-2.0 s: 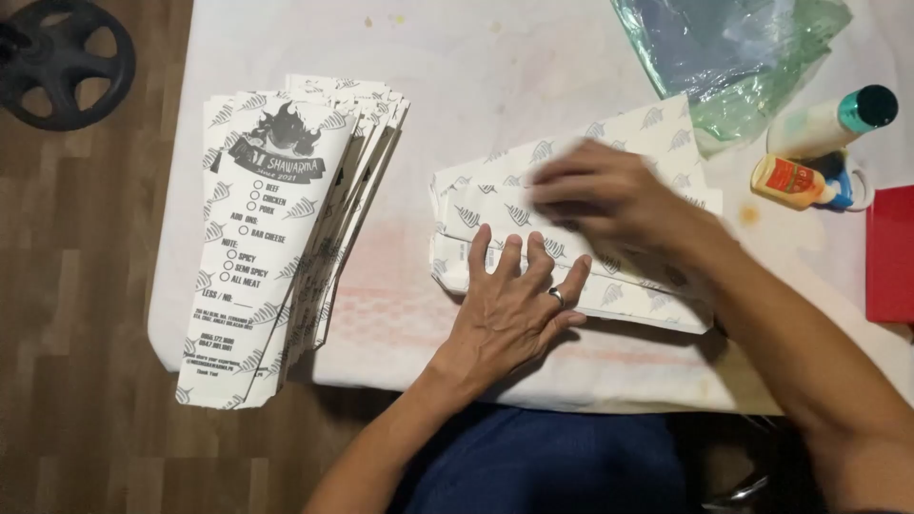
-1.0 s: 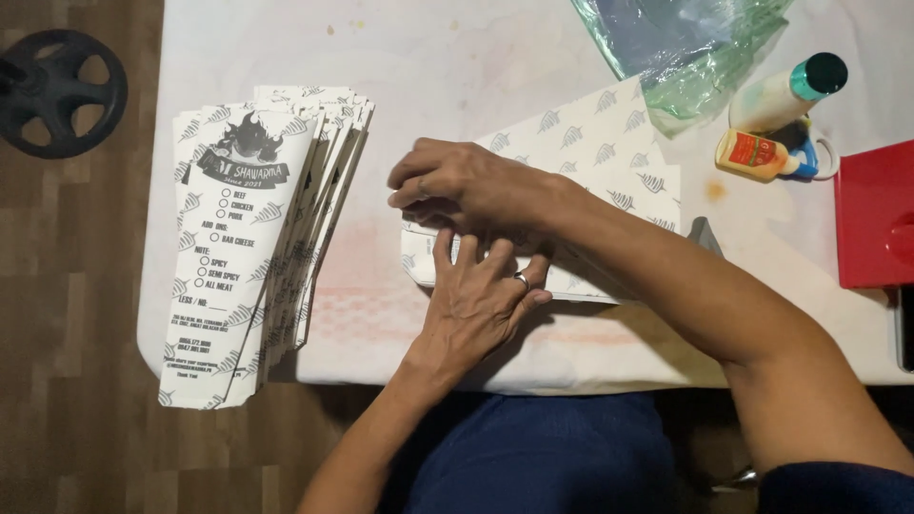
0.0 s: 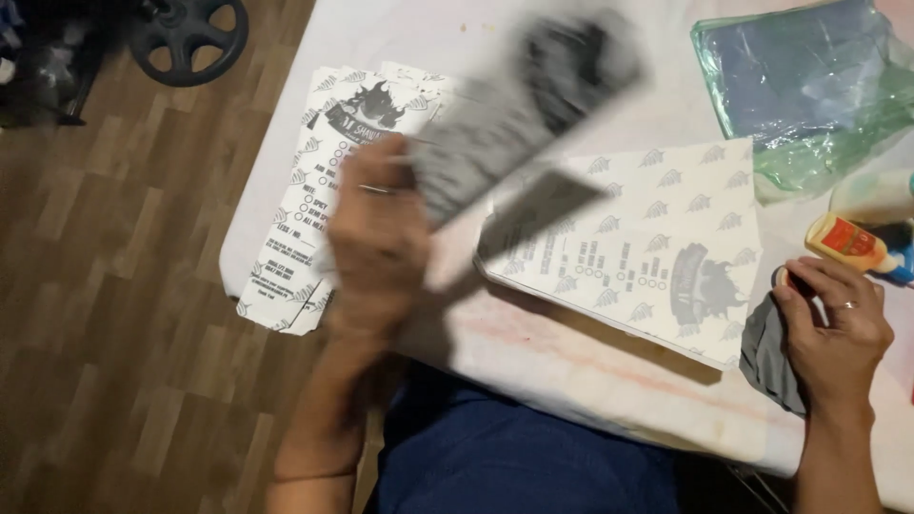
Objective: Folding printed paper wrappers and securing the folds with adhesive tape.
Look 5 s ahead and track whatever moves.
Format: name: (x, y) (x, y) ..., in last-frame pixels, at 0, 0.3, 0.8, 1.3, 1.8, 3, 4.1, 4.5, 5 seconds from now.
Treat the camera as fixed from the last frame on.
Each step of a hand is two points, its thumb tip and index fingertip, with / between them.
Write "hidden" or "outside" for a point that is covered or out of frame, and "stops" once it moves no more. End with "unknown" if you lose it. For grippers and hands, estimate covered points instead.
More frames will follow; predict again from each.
printed paper shawarma wrapper: (478, 150) (323, 169) (300, 158) (308, 160) (323, 144) (321, 127) outside outside outside
stack of folded paper wrappers: (336, 178) (336, 178) (344, 182) (345, 182) (354, 166) (361, 151) outside outside outside
small round jar with red top: (784, 277) (795, 272) (844, 279) stops
left hand: (393, 181)/(403, 153) (306, 200)/(289, 195) (332, 246)/(248, 130) (349, 251)/(281, 143) (364, 238)/(286, 127) (359, 220)/(307, 135) outside outside outside
right hand: (785, 279)/(794, 266) (796, 272)/(808, 259) (583, 314)/(597, 248) (362, 285)/(378, 241) (356, 278)/(369, 229) (371, 270)/(380, 181) outside (373, 22)/(374, 8) (445, 1)/outside

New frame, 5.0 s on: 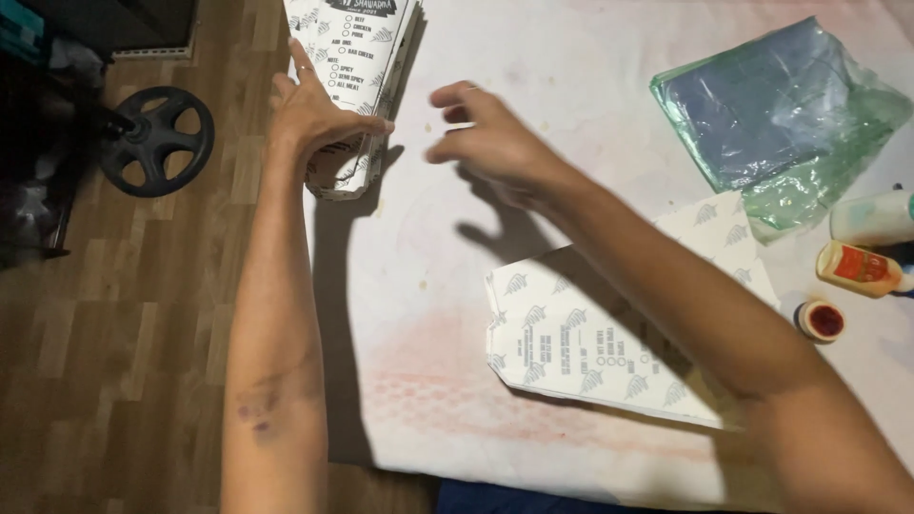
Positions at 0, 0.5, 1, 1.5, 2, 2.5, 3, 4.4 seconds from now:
printed paper shawarma wrapper: (347, 60) (350, 43) (364, 38) (368, 149) stops
stack of folded paper wrappers: (357, 79) (366, 78) (370, 89) (356, 156) stops
printed paper shawarma wrapper: (621, 317) (621, 317) (621, 317) (640, 311) stops
left hand: (393, 126)/(286, 37) (383, 88)/(263, 9) (406, 72)/(287, 6) (595, 368)/(598, 350) (600, 394)/(603, 375) (608, 386)/(605, 374) (609, 386)/(604, 373) (540, 379)/(538, 372)
right hand: (428, 153)/(428, 106) (722, 262)/(697, 212) (813, 311)/(793, 270) (699, 418)/(703, 390) (704, 412)/(713, 392) (679, 407)/(674, 393) (687, 404)/(678, 395) (611, 390)/(609, 387)

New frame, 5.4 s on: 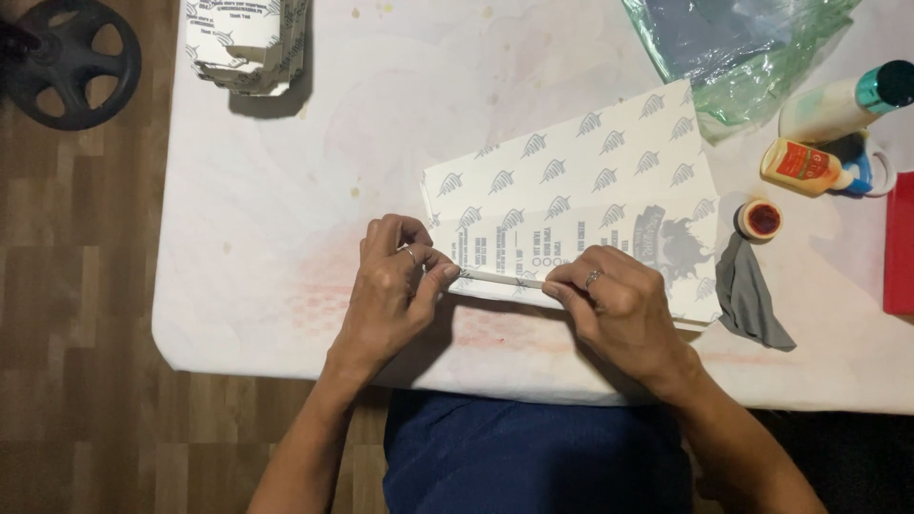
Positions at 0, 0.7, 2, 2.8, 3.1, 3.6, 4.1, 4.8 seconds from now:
left hand: (455, 263)/(442, 275) (455, 263)/(444, 273) (504, 325)/(521, 282) (520, 368)/(542, 279) (523, 355)/(543, 277) (521, 359)/(544, 279) (515, 354)/(537, 278) (517, 351)/(539, 278)
right hand: (546, 279)/(548, 282) (549, 273)/(557, 273) (597, 289)/(606, 284) (627, 287)/(651, 290) (628, 283)/(659, 288) (755, 232)/(780, 231) (563, 319)/(552, 292) (686, 317)/(690, 296)

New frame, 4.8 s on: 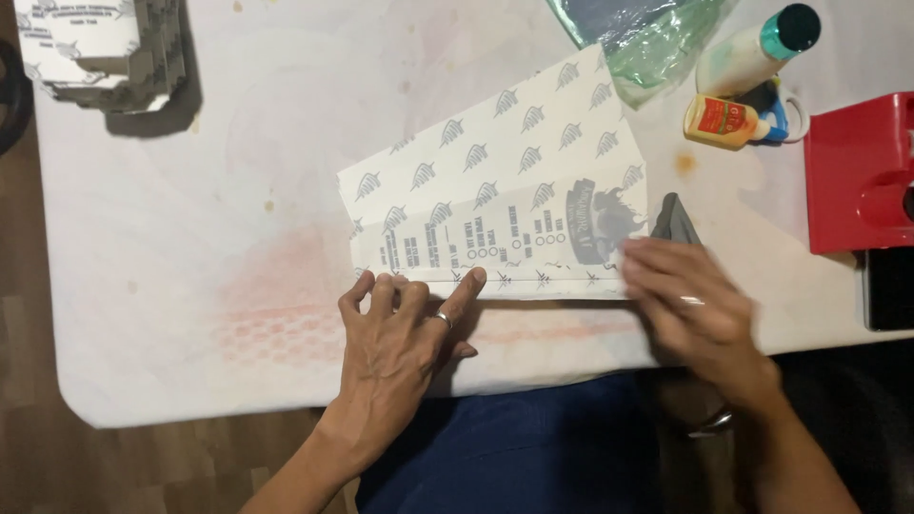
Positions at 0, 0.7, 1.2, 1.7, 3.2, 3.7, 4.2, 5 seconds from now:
printed paper shawarma wrapper: (500, 194) (493, 205) (495, 200) (496, 208) (494, 194) (504, 199) (500, 230) (507, 234)
small round jar with red top: hidden (482, 288) (422, 271) hidden (312, 268) stops
left hand: (468, 348)/(475, 271) (474, 337)/(425, 260) (458, 309)/(437, 273) (394, 282)/(380, 273) (496, 318)/(478, 273) (507, 305)/(476, 254) (505, 305)/(477, 252) (429, 251)/(434, 244)
right hand: (625, 290)/(624, 269) (462, 311)/(473, 245) (500, 305)/(500, 285) (509, 294)/(506, 290) (497, 254)/(506, 262) (473, 86)/(478, 90) (489, 241)/(499, 241) (492, 253)/(496, 254)

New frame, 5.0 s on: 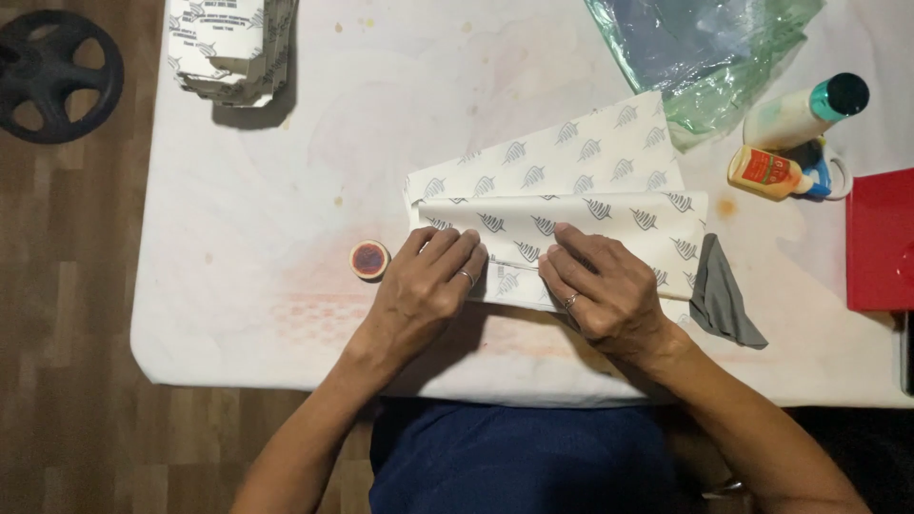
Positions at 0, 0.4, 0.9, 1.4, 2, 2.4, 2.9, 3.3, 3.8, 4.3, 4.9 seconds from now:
printed paper shawarma wrapper: (554, 248) (556, 251) (559, 252) (564, 259) (559, 259) (545, 257) (531, 251) (544, 248) (543, 252) (533, 252) (544, 247)
left hand: (479, 256)/(484, 250) (470, 255)/(480, 251) (468, 252)/(476, 251) (488, 279)/(496, 271) (555, 318)/(553, 246) (563, 314)/(557, 257) (567, 355)/(559, 261) (563, 351)/(554, 284) (560, 361)/(568, 261) (552, 356)/(564, 262) (551, 355)/(558, 273)
right hand: (539, 263)/(541, 266) (601, 279)/(596, 277) (622, 279)/(623, 281) (619, 284)/(626, 282) (648, 324)/(633, 286) (386, 277)/(361, 266) (538, 235)/(502, 215) (398, 235)/(377, 218) (650, 240)/(628, 204) (534, 222)/(513, 212) (409, 236)/(390, 228)

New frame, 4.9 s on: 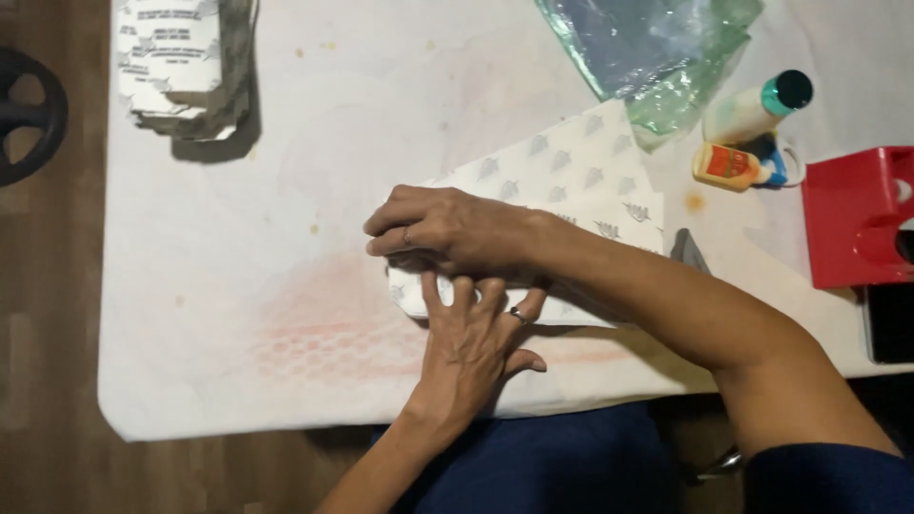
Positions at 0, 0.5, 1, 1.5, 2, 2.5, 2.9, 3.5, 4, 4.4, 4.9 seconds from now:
printed paper shawarma wrapper: (528, 260) (539, 262) (539, 263) (534, 267) (541, 266) (447, 215) (319, 267) (319, 286) stops
printed paper shawarma wrapper: hidden hidden hidden hidden hidden (567, 261) (567, 261) (550, 249) stops
small round jar with red top: hidden hidden (652, 283) (688, 247) (719, 216) (725, 226) (730, 232) stops
left hand: (544, 364)/(544, 282) (549, 366)/(554, 270) (552, 343)/(554, 268) (552, 350)/(540, 293) (495, 275)/(513, 272) (367, 243)/(368, 212) (267, 312)/(270, 303) (490, 309)/(493, 296) (495, 305)/(494, 297) (498, 318)/(490, 305) (494, 316)/(491, 305)
right hand: (391, 260)/(372, 254) (696, 246)/(695, 227) (652, 313)/(642, 286) (384, 266)/(373, 259) (717, 219)/(719, 197) (713, 231)/(728, 212) (628, 281)/(631, 269) (574, 317)/(579, 305) (566, 317)/(577, 301) (577, 299)/(579, 298) (578, 307)/(575, 305)

